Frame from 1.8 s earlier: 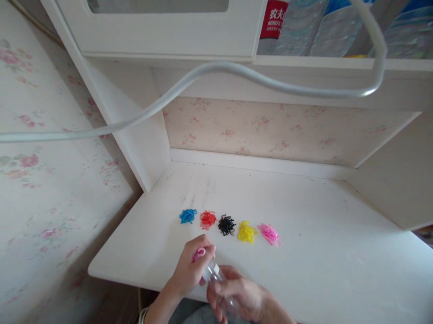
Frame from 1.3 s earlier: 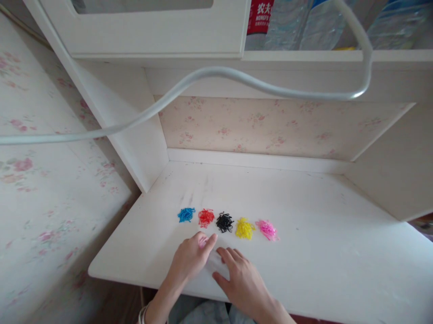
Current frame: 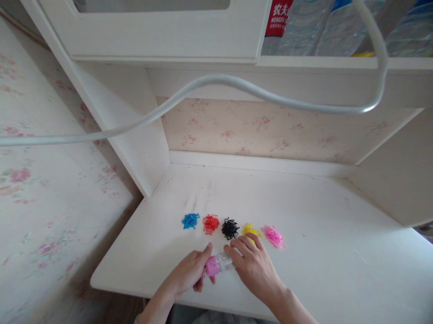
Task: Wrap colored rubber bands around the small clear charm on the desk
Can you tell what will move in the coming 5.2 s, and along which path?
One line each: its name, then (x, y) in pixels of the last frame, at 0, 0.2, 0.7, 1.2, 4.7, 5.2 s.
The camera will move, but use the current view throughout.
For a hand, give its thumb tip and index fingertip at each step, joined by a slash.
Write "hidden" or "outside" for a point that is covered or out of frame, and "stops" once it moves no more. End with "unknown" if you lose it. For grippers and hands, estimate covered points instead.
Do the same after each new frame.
small clear plastic bottle: (228, 260) (229, 254) (229, 253) (246, 236) (240, 199) (240, 199)
pink bottle cap: (212, 265) (212, 253) (212, 256) (209, 256) (191, 197) (191, 197)
left hand: (211, 244)/(217, 273) (216, 255)/(217, 242) (219, 251)/(216, 267) (211, 248)/(214, 260) (192, 220)/(193, 219) (192, 216)/(193, 217)
right hand: (232, 254)/(225, 249) (234, 254)/(226, 245) (234, 250)/(227, 243) (246, 239)/(246, 224) unknown

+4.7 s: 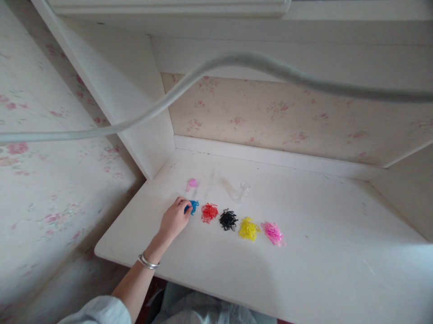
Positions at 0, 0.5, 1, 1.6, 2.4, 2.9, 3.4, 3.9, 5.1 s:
blue rubber band: hidden hidden (202, 202) (246, 184) (237, 199) stops
left hand: (190, 208)/(191, 207) (189, 204)/(191, 204) (202, 202)/(205, 203) (245, 182)/(248, 183) (215, 195)/(218, 194) (177, 219)/(179, 217) (179, 223)/(182, 221) (180, 223)/(183, 221) (183, 226)/(186, 224)

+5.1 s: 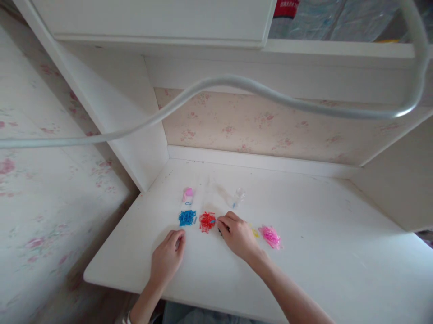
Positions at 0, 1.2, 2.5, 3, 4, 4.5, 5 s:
small clear plastic bottle: (237, 199) (234, 196) (208, 210) (177, 204) (263, 205) stops
blue rubber band: (234, 205) (224, 198) hidden hidden hidden hidden hidden
left hand: (183, 237)/(185, 235) (192, 233)/(193, 227) (204, 209)/(197, 191) (173, 213)/(172, 210) (194, 214)/(197, 211) (192, 209)/(193, 204) (195, 217)/(196, 212)
right hand: (221, 221)/(217, 224) (246, 190)/(245, 192) (220, 218)/(217, 217) (190, 218)/(185, 210) (258, 207)/(262, 203) (267, 212)/(272, 204) (284, 245)/(281, 241)

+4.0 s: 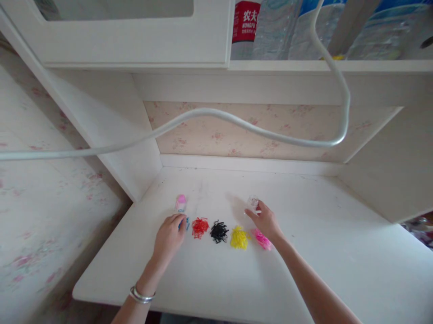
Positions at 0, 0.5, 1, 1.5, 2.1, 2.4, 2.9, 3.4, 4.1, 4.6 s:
pink rubber band: hidden hidden hidden hidden hidden (272, 230) (257, 200) (250, 212) stops
left hand: (185, 221)/(188, 217) (184, 215)/(186, 210) (187, 224)/(188, 219) (187, 226)/(187, 220) (186, 247)/(187, 242) (186, 248)/(187, 242) (185, 247)/(187, 242) (187, 248)/(189, 244) (260, 234)/(263, 236) (260, 233)/(263, 235)
right hand: (248, 209)/(252, 205) (256, 213)/(261, 205) (273, 245)/(272, 241) (269, 243)/(266, 236) (271, 236)/(266, 235) (278, 231)/(273, 231) (265, 200)/(261, 199) (272, 204)/(267, 204) (275, 244)/(271, 240) (275, 244)/(270, 242)

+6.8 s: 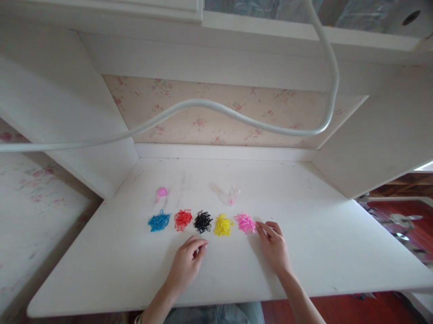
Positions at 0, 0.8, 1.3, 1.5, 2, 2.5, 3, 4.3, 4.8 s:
pink rubber band: (256, 223) (236, 187) hidden hidden hidden hidden hidden hidden hidden
left hand: (205, 246)/(209, 244) (203, 249)/(210, 248) (203, 250)/(210, 247) (204, 251)/(212, 249) (206, 252)/(212, 252) (206, 252)/(212, 252) (205, 253)/(213, 252) (220, 251)/(224, 252) (238, 235)/(243, 234)
right hand: (258, 228)/(255, 225) (241, 186)/(239, 186) (243, 187)/(240, 185) (247, 205)/(244, 205) (246, 231)/(242, 230) (252, 227)/(247, 225) (254, 222)/(250, 221) (258, 210)/(254, 212) (257, 233)/(252, 233)

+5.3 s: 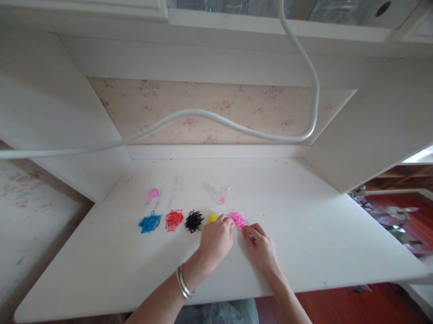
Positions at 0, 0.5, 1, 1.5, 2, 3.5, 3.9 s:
pink rubber band: (232, 221) (228, 182) hidden hidden hidden hidden hidden
pink rubber band: hidden hidden (246, 225) (232, 187) (226, 184) hidden hidden
left hand: (231, 224)/(232, 225) (227, 182)/(228, 184) (219, 187)/(221, 188) (208, 254)/(213, 259) (207, 256)/(213, 259) (222, 234)/(223, 236) (227, 221)/(231, 222)
right hand: (246, 231)/(242, 231) (247, 230)/(243, 229) (249, 229)/(245, 228) (239, 190)/(235, 188) (235, 186)/(228, 184) (245, 233)/(243, 231) (247, 230)/(244, 229)

